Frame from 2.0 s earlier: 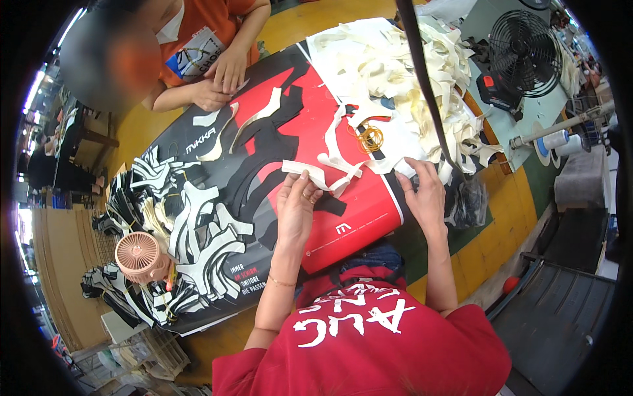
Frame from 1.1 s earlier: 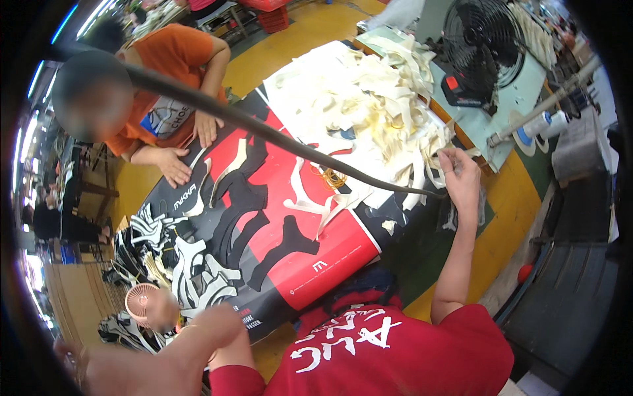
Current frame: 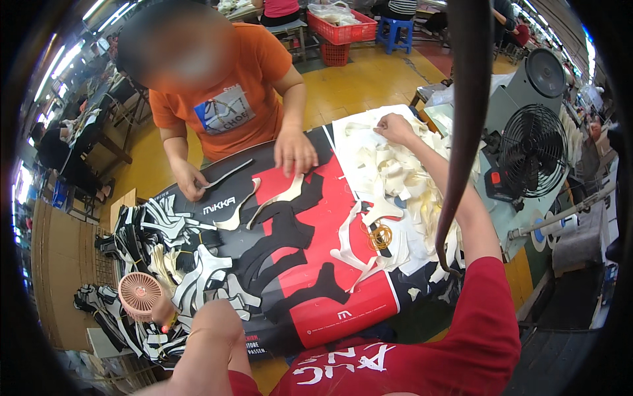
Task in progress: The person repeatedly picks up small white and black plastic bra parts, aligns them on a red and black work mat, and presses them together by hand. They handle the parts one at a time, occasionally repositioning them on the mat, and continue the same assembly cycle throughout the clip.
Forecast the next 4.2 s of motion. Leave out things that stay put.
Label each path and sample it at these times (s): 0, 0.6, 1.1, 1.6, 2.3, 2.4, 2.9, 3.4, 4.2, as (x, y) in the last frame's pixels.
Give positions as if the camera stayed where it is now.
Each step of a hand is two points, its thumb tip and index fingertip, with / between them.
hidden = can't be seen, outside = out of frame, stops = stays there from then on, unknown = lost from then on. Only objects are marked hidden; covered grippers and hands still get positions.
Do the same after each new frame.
white Y-shaped adhesive piece: (381, 129) (427, 125) (311, 246) (357, 314) (345, 314) (353, 309) (359, 299) (359, 301) (383, 319)
left hand: (244, 136)/(222, 94) (409, 187)/(390, 148) (330, 269)/(347, 264) (365, 339)/(375, 334) (335, 317)/(334, 308) (343, 320)/(343, 311) (349, 320)/(351, 312) (350, 321)/(351, 314) (287, 291)/(299, 286)
right hand: (373, 130)/(379, 124) (433, 124)/(423, 120) (500, 270)/(474, 275) (358, 315)/(357, 316) (357, 321)/(362, 314) (356, 326)/(359, 321) (360, 319)/(359, 314) (361, 320)/(360, 315) (421, 325)/(408, 322)

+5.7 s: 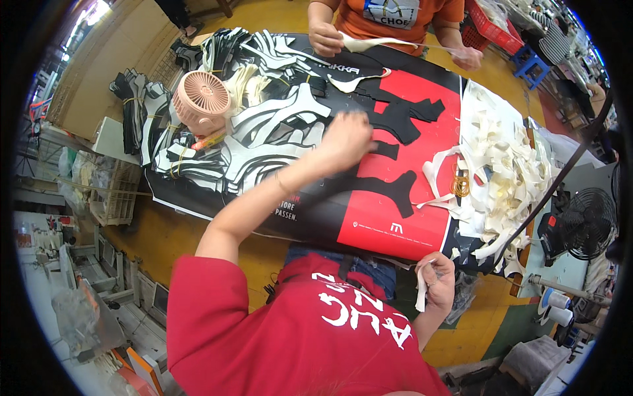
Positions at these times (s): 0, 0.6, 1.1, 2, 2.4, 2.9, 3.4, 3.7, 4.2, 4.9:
white Y-shaped adhesive piece: (421, 285) (425, 289) (418, 287) (381, 255) (403, 244) (361, 229) (356, 216) (355, 220) (361, 213) (359, 205)
black Y-shaped fabric piece: (376, 148) (402, 181) (364, 189) (365, 214) (366, 198) (355, 201) (346, 200) (346, 198) (343, 207) (343, 206)
left hand: (368, 147)/(364, 137) (363, 188)/(384, 172) (397, 226)/(398, 190) (381, 195)/(390, 173) (370, 235)/(376, 195) (342, 232)/(343, 211) (331, 231)/(332, 217) (344, 217)/(348, 201) (333, 203)/(334, 187) (337, 205)/(339, 189)
right hand: (422, 266)/(417, 266) (430, 271)/(423, 269) (425, 267)/(422, 266) (383, 245)/(388, 247) (410, 227)/(411, 229) (367, 228)/(366, 224) (358, 213)/(362, 214) (357, 224)/(363, 217) (360, 204)/(365, 210) (357, 193)/(367, 203)

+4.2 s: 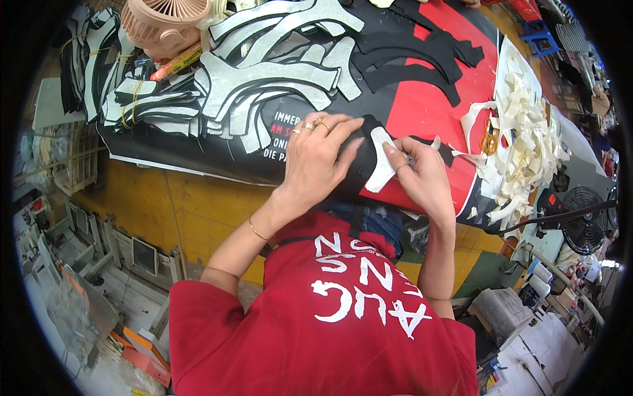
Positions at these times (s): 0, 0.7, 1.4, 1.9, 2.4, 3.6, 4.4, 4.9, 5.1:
white Y-shaped adhesive piece: (386, 158) (383, 147) stops
left hand: (354, 144)/(357, 124) (355, 146)/(360, 126) (355, 146)/(362, 122) (353, 147)/(367, 121) (360, 148)/(365, 121) (360, 149)/(362, 119) (359, 152)/(364, 118) (362, 148)/(369, 121) (366, 152)/(369, 122)
right hand: (388, 149)/(389, 154) (384, 134)/(390, 145) (383, 135)/(387, 143) (382, 143)/(401, 149) (379, 148)/(405, 141) (386, 140)/(395, 152) (381, 139)/(389, 147) (380, 145)/(402, 154) (382, 144)/(401, 156)

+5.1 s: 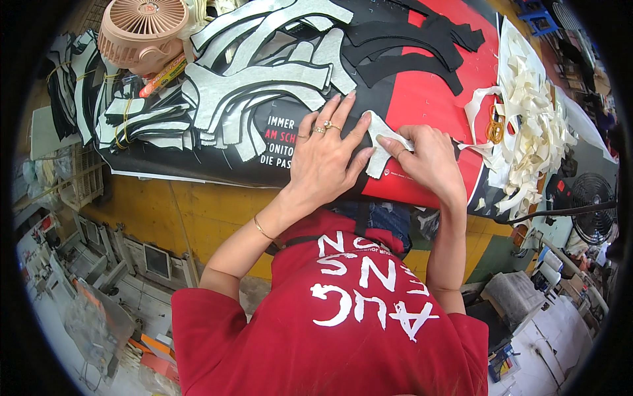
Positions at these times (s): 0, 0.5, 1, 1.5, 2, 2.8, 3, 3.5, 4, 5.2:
white Y-shaped adhesive piece: (384, 142) (383, 141) (384, 141) (381, 152) (370, 154) (368, 153) (359, 151) (356, 150) (356, 150) (376, 150)
black Y-shaped fabric piece: (368, 143) (366, 142) (365, 143) (386, 146) (373, 151) (370, 151) (360, 149) (357, 149) (357, 149) (373, 152)
left hand: (366, 149)/(367, 118) (368, 153)/(367, 117) (370, 162)/(366, 117) (367, 179)/(373, 126) (363, 211)/(386, 151) (374, 228)/(387, 161) (384, 224)/(397, 160) (385, 224)/(401, 164) (388, 217)/(402, 162) (354, 162)/(351, 150)
right hand: (382, 139)/(404, 150) (382, 137)/(401, 148) (378, 141)/(404, 148) (404, 158)/(417, 166) (400, 163)/(413, 166) (417, 174)/(424, 178) (421, 169)/(426, 178) (422, 165)/(429, 182) (434, 168)/(454, 170) (376, 130)/(385, 120)

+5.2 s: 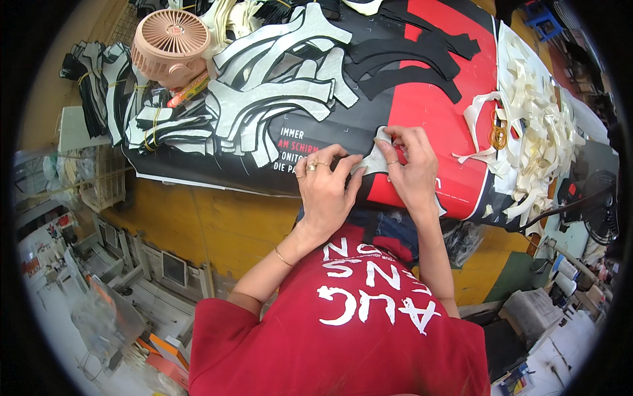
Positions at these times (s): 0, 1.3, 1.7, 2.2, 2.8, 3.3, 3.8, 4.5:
white Y-shaped adhesive piece: (380, 158) (394, 159) (394, 159) (399, 154) (401, 156) (418, 168) (404, 164) (389, 166)
black Y-shaped fabric piece: (378, 160) (393, 162) (393, 161) (398, 157) (398, 157) (416, 168) (381, 167) (389, 169)
left hand: (360, 171)/(357, 159) (354, 175)/(359, 164) (355, 176)/(360, 163) (369, 175)/(364, 155) (365, 169)/(363, 165) (379, 182)/(380, 174) (354, 173)/(355, 173) (367, 155)/(395, 140)
right hand: (380, 140)/(388, 130) (378, 186)/(377, 173) (379, 183)/(375, 170) (385, 175)/(389, 164) (384, 180)/(386, 175) (388, 189)/(396, 188) (415, 170)/(421, 167) (364, 191)/(380, 162)

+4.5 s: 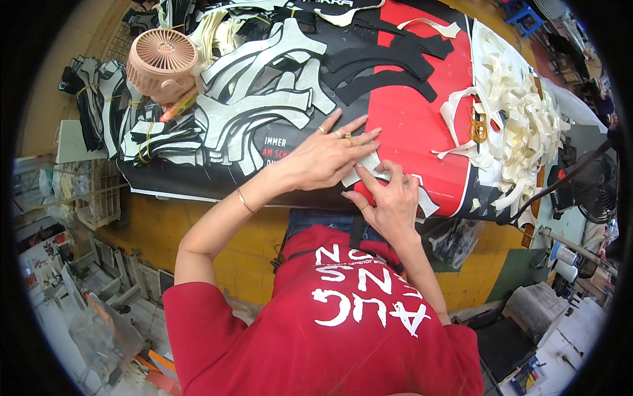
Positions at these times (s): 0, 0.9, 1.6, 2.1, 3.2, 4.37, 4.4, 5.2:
white Y-shaped adhesive piece: (371, 168) (382, 154) (336, 168) (252, 108) (241, 99) stops
black Y-shaped fabric piece: (371, 171) (382, 157) (336, 172) (253, 112) (241, 101) stops
black Y-shaped fabric piece: (396, 78) (396, 78) (396, 78) (396, 78) (394, 73) (388, 137) (388, 137) (403, 141)
left hand: (349, 160)/(376, 143) (356, 174)/(377, 146) (329, 178)/(327, 162) (239, 117)/(231, 112) (405, 76)/(403, 55) (389, 193)/(400, 162) (389, 194)/(400, 162) (408, 200)/(410, 155)
right hand: (348, 195)/(362, 166) (376, 195)/(385, 184) (364, 184)/(377, 170) outside (412, 207)/(409, 205) (475, 156)/(478, 154) (480, 150)/(483, 148) (501, 128)/(503, 125)

